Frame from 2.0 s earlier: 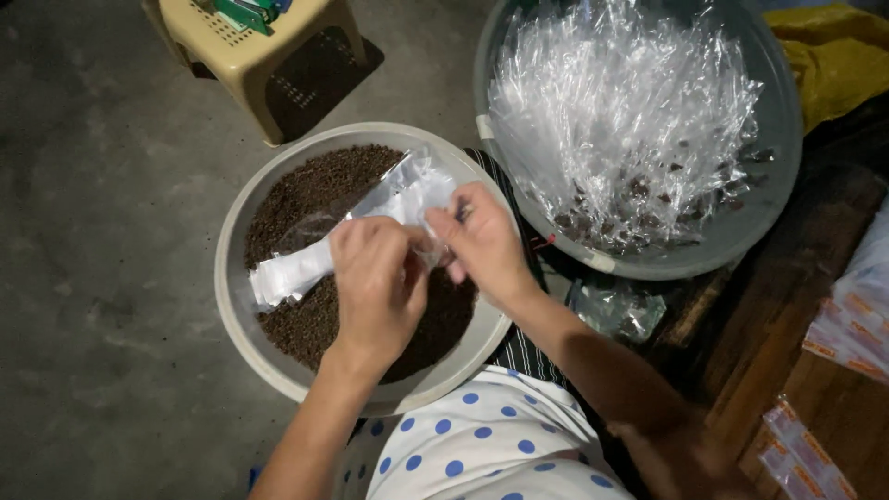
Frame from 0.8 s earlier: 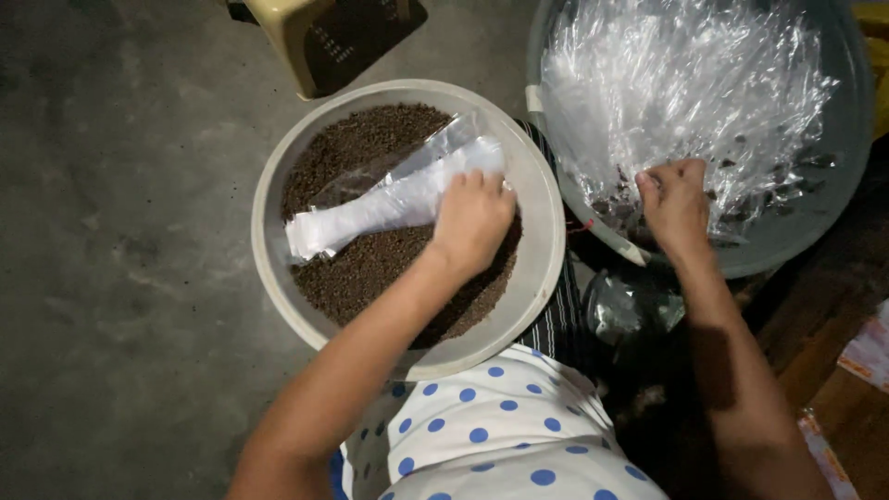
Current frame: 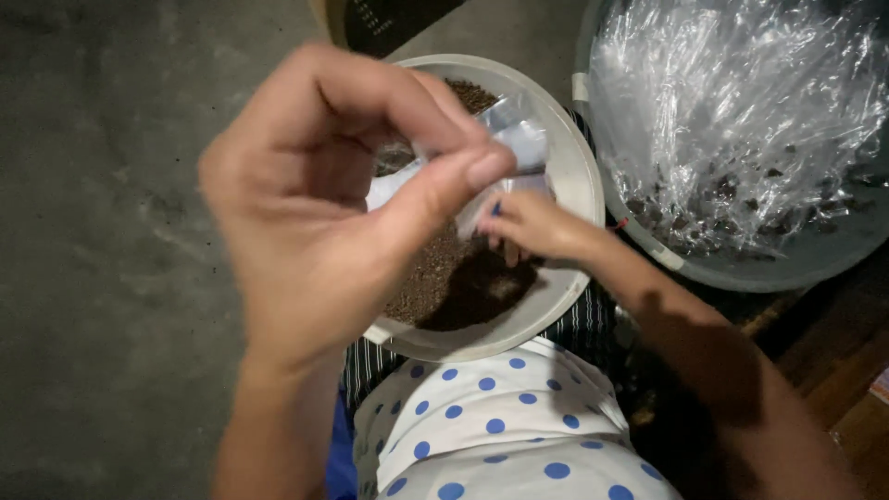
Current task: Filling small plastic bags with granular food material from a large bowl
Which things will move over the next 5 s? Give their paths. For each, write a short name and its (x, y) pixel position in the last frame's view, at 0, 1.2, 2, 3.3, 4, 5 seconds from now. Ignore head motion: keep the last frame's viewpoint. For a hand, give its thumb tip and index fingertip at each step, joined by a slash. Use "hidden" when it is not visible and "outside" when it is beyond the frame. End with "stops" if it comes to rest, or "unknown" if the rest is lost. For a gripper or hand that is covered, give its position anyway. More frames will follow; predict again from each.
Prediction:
small blue plastic spoon: (497, 211) (686, 140) hidden (710, 195) hidden hidden
narrow clear plastic bag: (469, 201) (572, 165) (546, 207) (691, 157) hidden hidden
narrow clear plastic bag: hidden hidden hidden hidden (509, 190) (541, 156)
left hand: (512, 166)/(442, 141) (503, 186)/(506, 197) (518, 222)/(531, 218) (547, 191)/(538, 150) (579, 180)/(567, 172) (582, 144)/(522, 124)
right hand: (479, 219)/(485, 233) (626, 126)/(623, 147) (569, 183)/(554, 162) (686, 179)/(687, 183) (498, 214)/(495, 211) (488, 236)/(477, 219)

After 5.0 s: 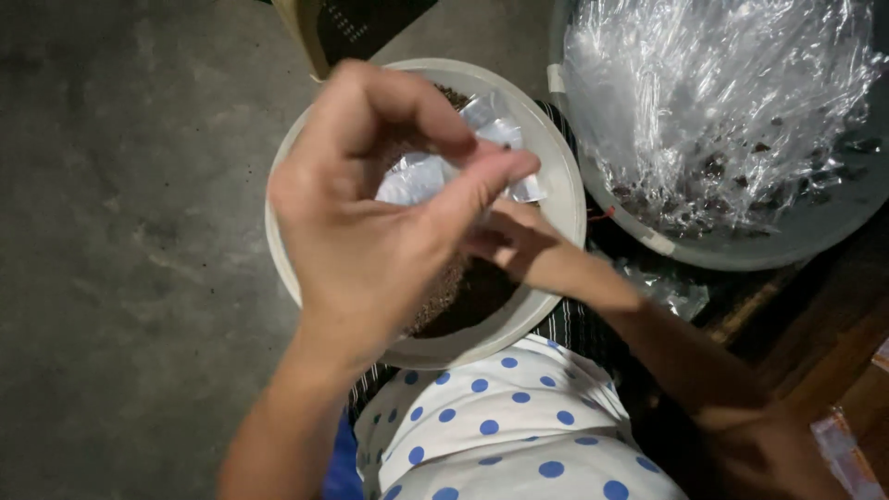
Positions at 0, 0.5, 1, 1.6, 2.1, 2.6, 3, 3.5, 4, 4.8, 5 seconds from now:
small blue plastic spoon: hidden hidden (516, 206) (532, 226) (697, 165) (598, 188) (490, 212) (524, 185) (575, 144) hidden hidden
narrow clear plastic bag: (486, 174) (483, 196) (483, 209) (475, 180) (678, 134) hidden hidden hidden hidden hidden hidden
narrow clear plastic bag: hidden (527, 181) (527, 181) (527, 181) (507, 183) (484, 186) (463, 188) (428, 211) (507, 202) (485, 198) (484, 203)
left hand: (527, 157)/(461, 144) (444, 159)/(455, 145) (483, 193)/(489, 193) (431, 109)/(437, 128) (522, 201)/(527, 198) (525, 185)/(537, 163) (472, 176)/(458, 182) (475, 234)/(417, 216) (523, 233)/(482, 190) (439, 162)/(452, 151) (463, 203)/(478, 173)
right hand: (466, 243)/(454, 227) (535, 248)/(523, 234) (491, 204)/(495, 201) (499, 222)/(499, 225) (680, 157)/(694, 144) (500, 201)/(489, 181) (480, 210)/(465, 166) (454, 209)/(469, 238) (565, 135)/(543, 157) (560, 199)/(533, 203) (537, 211)/(508, 210)

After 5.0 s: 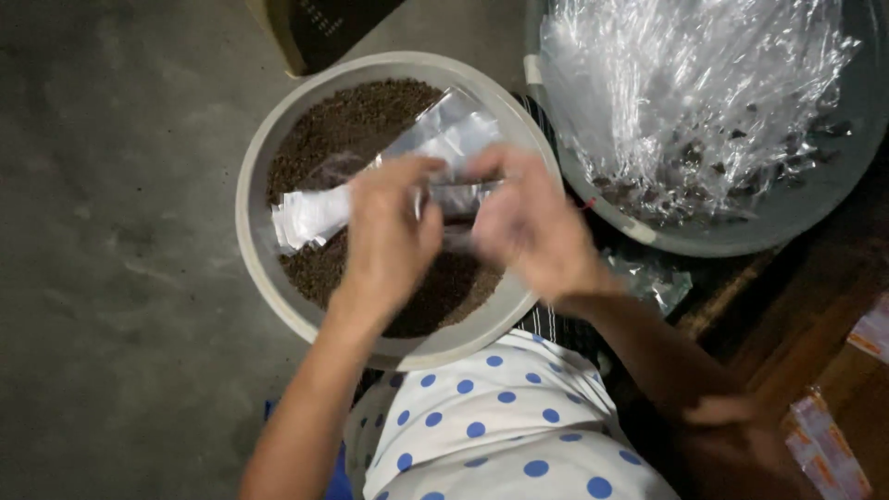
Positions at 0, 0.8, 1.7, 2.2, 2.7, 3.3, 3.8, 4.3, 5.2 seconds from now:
small blue plastic spoon: hidden (538, 193) (653, 175) (562, 191) (481, 206) (488, 209) (496, 214) hidden hidden
narrow clear plastic bag: (458, 201) (481, 191) (633, 132) hidden hidden hidden hidden hidden hidden
narrow clear plastic bag: hidden hidden (414, 224) (462, 183) (428, 246) (447, 220) (437, 186) (366, 227) (376, 159)
left hand: (438, 202)/(451, 171) (489, 213)/(478, 190) (512, 206)/(506, 215) (432, 202)/(402, 200) (447, 265)/(413, 250) (452, 171)/(431, 157) (435, 190)/(444, 173) (425, 228)/(349, 214) (434, 153)/(359, 146)
right hand: (511, 208)/(483, 209) (482, 191)/(488, 161) (671, 136)/(641, 151) (456, 202)/(460, 206) (473, 190)/(470, 204) (464, 211)/(445, 190) (477, 194)/(456, 177) (439, 198)/(394, 180) (433, 241)/(428, 234)

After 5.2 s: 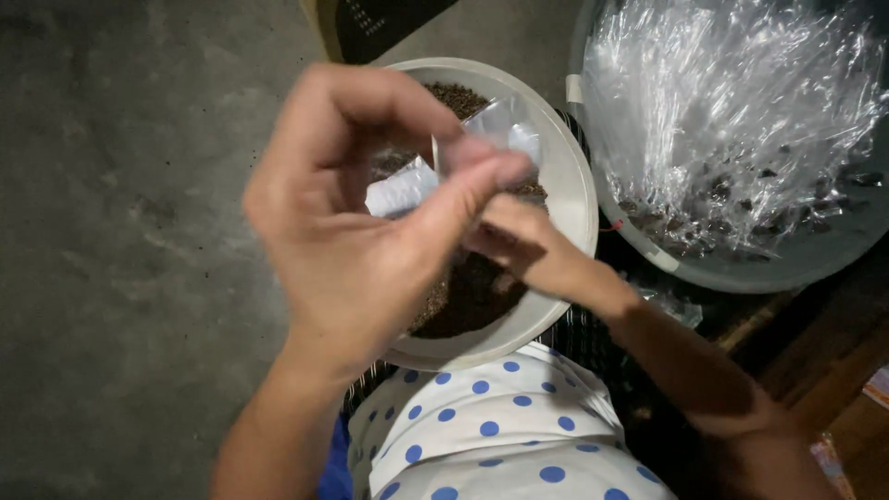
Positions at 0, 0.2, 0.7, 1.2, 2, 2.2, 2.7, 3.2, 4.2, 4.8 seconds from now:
small blue plastic spoon: hidden hidden hidden (582, 185) (686, 188) (705, 189) (622, 200) (512, 214) hidden (537, 298)
narrow clear plastic bag: (465, 156) (546, 232) (492, 222) (526, 211) (665, 153) hidden hidden hidden hidden hidden
narrow clear plastic bag: hidden hidden hidden hidden hidden (438, 220) (452, 230) (479, 248) (469, 234) (483, 242)
left hand: (520, 156)/(454, 141) (564, 255)/(533, 174) (482, 208)/(494, 175) (521, 219)/(519, 203) (508, 178)/(507, 188) (539, 218)/(527, 229) (555, 200)/(559, 186) (504, 280)/(478, 262) (490, 181)/(488, 182) (470, 170)/(489, 165)
right hand: (468, 245)/(463, 237) (544, 187)/(542, 192) (515, 241)/(501, 233) (532, 198)/(531, 198) (659, 174)/(660, 178) (689, 175)/(694, 165) (512, 213)/(500, 191) (509, 187)/(502, 211) (641, 129)/(633, 129) (604, 198)/(561, 203)

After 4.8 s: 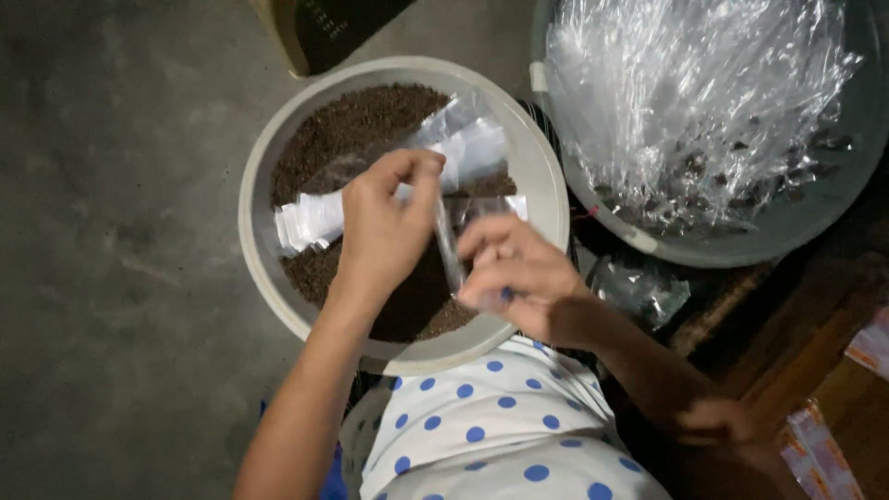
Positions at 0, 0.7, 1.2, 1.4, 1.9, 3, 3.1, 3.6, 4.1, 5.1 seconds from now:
small blue plastic spoon: (506, 294) (536, 191) (584, 180) (601, 176) (642, 167) (530, 166) (572, 126) (631, 123) (522, 188) hidden
narrow clear plastic bag: (449, 243) (484, 211) (423, 162) (475, 151) (619, 126) hidden hidden hidden hidden hidden
narrow clear plastic bag: (486, 208) (486, 208) (486, 208) (486, 208) (499, 199) (464, 284) (480, 200) (519, 165) (494, 223) (409, 261)
left hand: (429, 172)/(449, 164) (475, 217)/(468, 198) (357, 88)/(370, 105) (378, 48)/(382, 49) (508, 210)/(508, 197) (491, 252)/(457, 213) (478, 214)/(444, 186) (468, 223)/(478, 248) (457, 247)/(480, 229) (275, 164)/(275, 181)
right hand: (562, 189)/(522, 197) (492, 206)/(490, 208) (487, 227)/(480, 244) (548, 201)/(542, 200) (649, 133)/(620, 147) (534, 147)/(506, 168) (512, 160)/(486, 146) (575, 111)/(552, 152) (498, 199)/(487, 180) (512, 297)/(512, 306)

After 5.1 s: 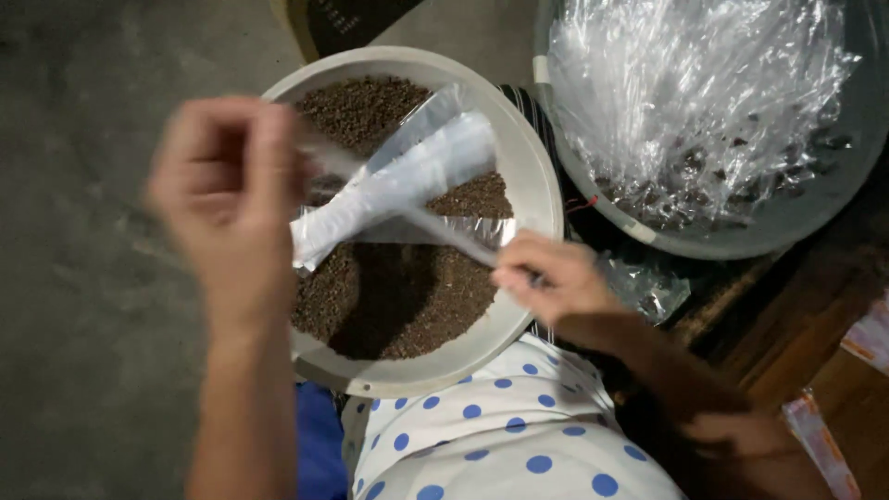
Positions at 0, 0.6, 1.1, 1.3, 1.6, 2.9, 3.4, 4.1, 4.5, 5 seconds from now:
small blue plastic spoon: hidden (684, 145) (552, 189) (482, 213) (395, 242) hidden hidden (533, 180) hidden hidden
narrow clear plastic bag: (410, 211) (656, 123) hidden hidden hidden hidden hidden hidden hidden hidden
narrow clear plastic bag: (451, 231) (409, 226) (420, 202) (429, 180) (409, 204) (499, 194) (468, 201) (477, 192) (395, 139) (647, 121)
left hand: (285, 110)/(285, 127) (498, 233)/(496, 237) (458, 187)/(470, 165) (423, 176)/(412, 160) (434, 190)/(432, 185) (483, 214)/(484, 181) (444, 201)/(458, 171) (477, 205)/(473, 188) (284, 43)/(291, 55) (428, 203)/(422, 213)
right hand: (510, 263)/(510, 272) (668, 132)/(659, 131) (441, 211)/(442, 201) (429, 193)/(414, 175) (433, 199)/(416, 189) (514, 174)/(504, 173) (484, 172)/(475, 152) (483, 182)/(478, 178) (494, 216)/(484, 221) (662, 135)/(650, 143)

